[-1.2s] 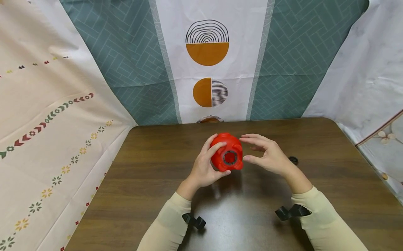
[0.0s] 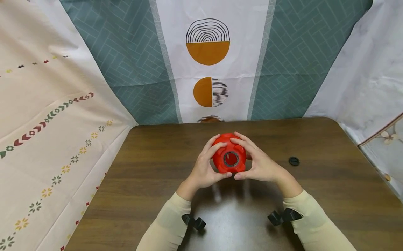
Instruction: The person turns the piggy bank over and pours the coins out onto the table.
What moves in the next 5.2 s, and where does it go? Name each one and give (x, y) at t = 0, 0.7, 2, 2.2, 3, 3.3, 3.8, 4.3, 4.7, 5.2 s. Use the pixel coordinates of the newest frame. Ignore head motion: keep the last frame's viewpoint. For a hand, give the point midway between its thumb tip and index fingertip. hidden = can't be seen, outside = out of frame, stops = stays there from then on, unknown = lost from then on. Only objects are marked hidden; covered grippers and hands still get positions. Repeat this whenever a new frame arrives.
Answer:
left hand: (228, 160) (228, 159) (219, 150) (219, 152) (222, 153) stops

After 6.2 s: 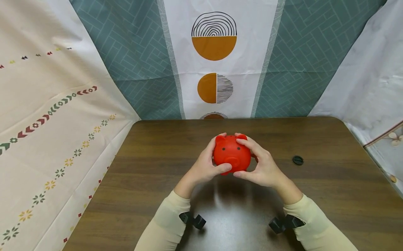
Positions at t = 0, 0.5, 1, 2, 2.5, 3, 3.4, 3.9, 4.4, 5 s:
right hand: (234, 157) (235, 148) stops

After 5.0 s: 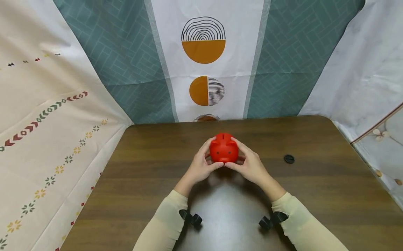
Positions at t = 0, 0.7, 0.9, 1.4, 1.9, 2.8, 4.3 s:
red piggy bank: (224, 149) (225, 146) (226, 146) (225, 147) (227, 139) (226, 145) (226, 144)

